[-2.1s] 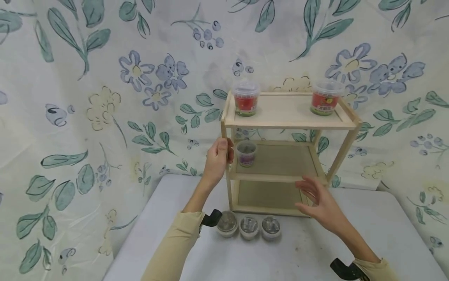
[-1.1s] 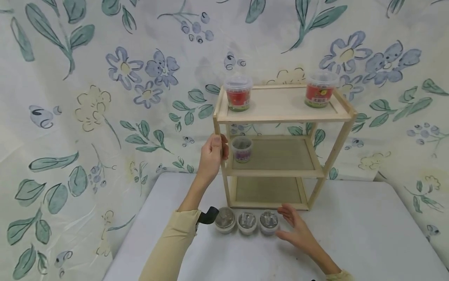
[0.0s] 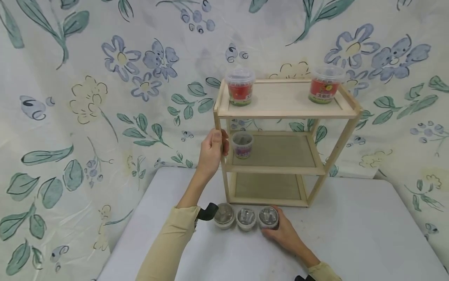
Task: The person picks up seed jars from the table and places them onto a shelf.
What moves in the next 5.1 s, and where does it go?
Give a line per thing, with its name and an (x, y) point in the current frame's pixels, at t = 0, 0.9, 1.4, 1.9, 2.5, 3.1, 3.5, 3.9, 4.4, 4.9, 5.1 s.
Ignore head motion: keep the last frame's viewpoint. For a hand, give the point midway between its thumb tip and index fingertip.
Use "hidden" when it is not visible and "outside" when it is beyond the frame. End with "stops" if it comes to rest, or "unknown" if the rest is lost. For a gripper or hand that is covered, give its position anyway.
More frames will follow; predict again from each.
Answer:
clear seed jar with purple label: (269, 218) (269, 219) (273, 222) (281, 222) (292, 202) (304, 177) (306, 162) (305, 152) (302, 145) stops
right hand: (254, 215) (255, 216) (258, 219) (265, 218) (275, 200) (286, 176) (288, 159) (289, 150) (289, 143) stops

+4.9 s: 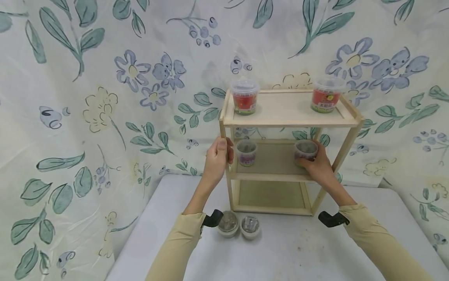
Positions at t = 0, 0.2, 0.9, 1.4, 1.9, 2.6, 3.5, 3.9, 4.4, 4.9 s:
right hand: (294, 148) (294, 149) (293, 149) (295, 152) (296, 160) (285, 193) (247, 222) (238, 223) stops

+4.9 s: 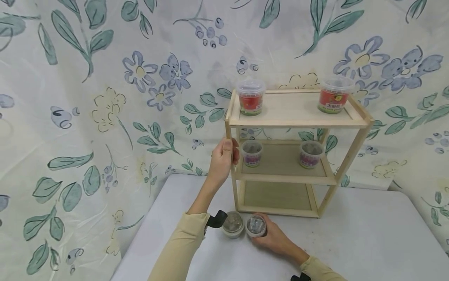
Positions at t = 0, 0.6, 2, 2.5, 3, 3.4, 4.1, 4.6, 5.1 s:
clear seed jar with yellow label: (256, 226) (260, 209) (252, 189) stops
right hand: (241, 224) (246, 205) (240, 185) (241, 188) (248, 192) (251, 203) (226, 219) (221, 218) (221, 217)

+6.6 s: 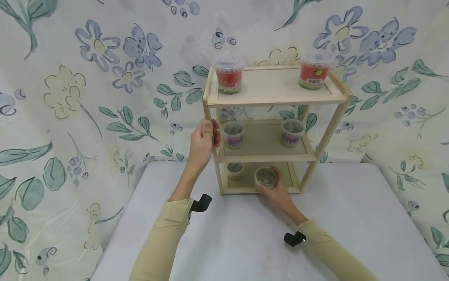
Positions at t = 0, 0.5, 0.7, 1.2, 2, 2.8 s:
clear seed jar with yellow label: (266, 179) (281, 170) (282, 169) (281, 169) (282, 169) hidden
right hand: (253, 176) (269, 167) stops

